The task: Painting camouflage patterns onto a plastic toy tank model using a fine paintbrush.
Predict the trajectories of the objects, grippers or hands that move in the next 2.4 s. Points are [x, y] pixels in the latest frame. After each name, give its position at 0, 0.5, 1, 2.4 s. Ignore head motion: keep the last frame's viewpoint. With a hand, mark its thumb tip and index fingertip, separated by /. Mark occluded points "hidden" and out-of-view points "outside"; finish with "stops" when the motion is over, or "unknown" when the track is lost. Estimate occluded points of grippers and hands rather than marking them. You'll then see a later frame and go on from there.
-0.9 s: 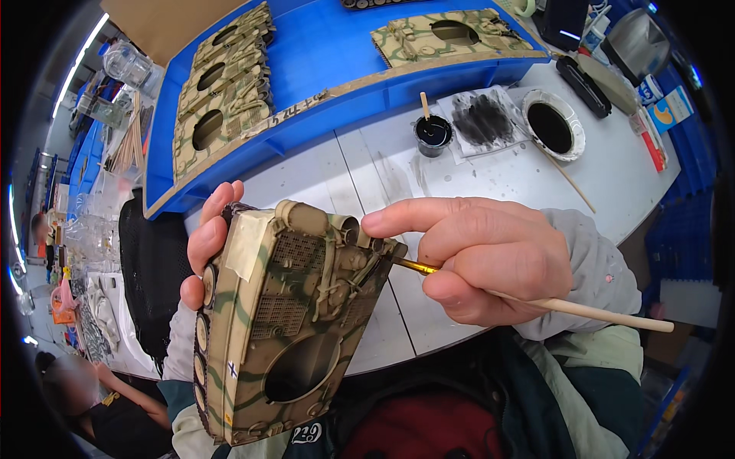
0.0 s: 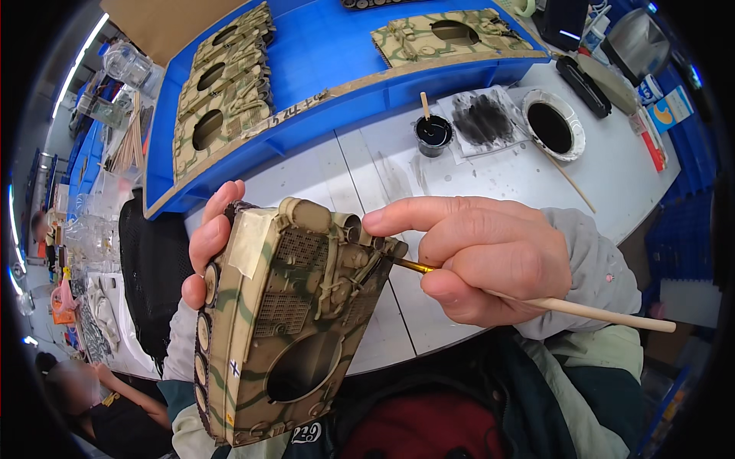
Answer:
camouflage toy tank hull: [294, 321] [296, 318] [280, 286] [282, 221]
fine wooden paintbrush: [531, 298] [538, 283] [530, 149] [536, 83]
left hand: [170, 303]/[207, 213] [175, 285]/[210, 212] [184, 206]/[230, 151] [304, 332]/[337, 251]
right hand: [426, 284]/[445, 268] [440, 273]/[448, 264] [477, 135]/[480, 155] [471, 71]/[479, 75]

